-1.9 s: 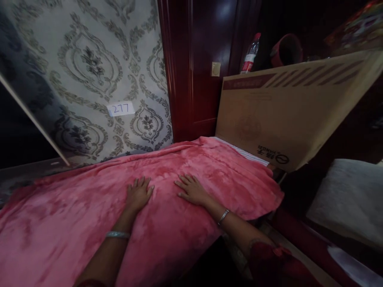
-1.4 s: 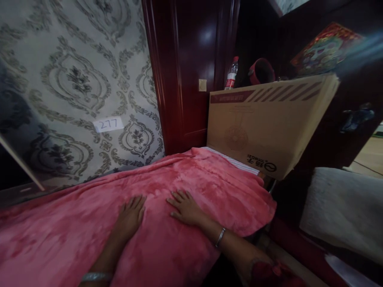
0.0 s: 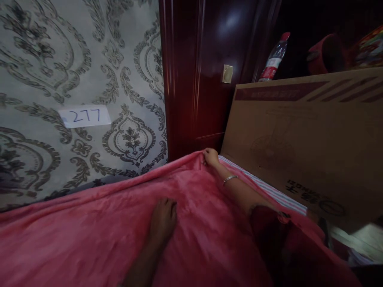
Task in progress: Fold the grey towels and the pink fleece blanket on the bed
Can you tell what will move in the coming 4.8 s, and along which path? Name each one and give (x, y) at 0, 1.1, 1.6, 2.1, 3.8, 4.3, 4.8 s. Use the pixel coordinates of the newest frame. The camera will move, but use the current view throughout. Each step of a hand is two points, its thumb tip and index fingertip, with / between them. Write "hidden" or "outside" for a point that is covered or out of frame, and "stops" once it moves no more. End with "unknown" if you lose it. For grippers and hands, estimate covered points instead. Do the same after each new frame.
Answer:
pink fleece blanket: (153, 227) hidden (166, 235) (164, 222) hidden (182, 221) (184, 221)
left hand: (172, 207)/(177, 206) (174, 209)/(177, 203) (172, 205)/(171, 193) (172, 206)/(171, 194) (174, 202)/(176, 200) stops

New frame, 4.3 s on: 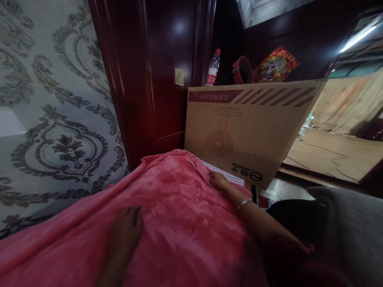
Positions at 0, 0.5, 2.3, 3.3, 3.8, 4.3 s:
pink fleece blanket: (150, 230) (151, 229) (148, 232) (148, 232) (150, 237) (152, 241)
right hand: (210, 178)/(208, 177) (231, 168)/(229, 167) (188, 159)/(187, 161) (215, 175)/(214, 173) unknown

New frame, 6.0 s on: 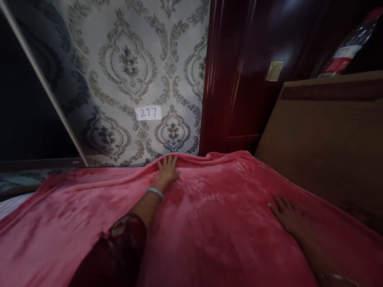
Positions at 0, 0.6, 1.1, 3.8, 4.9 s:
pink fleece blanket: (177, 223) (174, 230) (174, 230) hidden (195, 195)
left hand: (179, 173)/(176, 164) (172, 192)/(170, 181) (174, 193)/(172, 182) unknown

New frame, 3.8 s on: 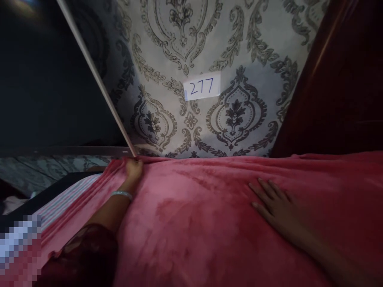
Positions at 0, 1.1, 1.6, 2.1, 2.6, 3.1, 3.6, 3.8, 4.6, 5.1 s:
pink fleece blanket: hidden (309, 241) (309, 241) (309, 241) (285, 218) (294, 219) (317, 227) (300, 228) (301, 226) (327, 230)
right hand: (253, 202)/(251, 184) (250, 195)/(249, 177) unknown

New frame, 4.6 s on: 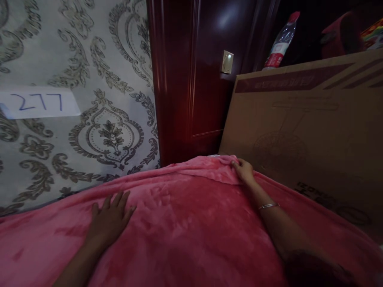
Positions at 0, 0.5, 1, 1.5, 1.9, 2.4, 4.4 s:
pink fleece blanket: (168, 231) (168, 230) (170, 227) (169, 227) (167, 228) (168, 228) (159, 239)
right hand: (232, 161)/(232, 161) (238, 156)/(235, 149) (219, 192)/(207, 186) (232, 167)/(234, 162) (231, 169)/(228, 167) (214, 174)/(220, 178) (214, 149)/(213, 151)

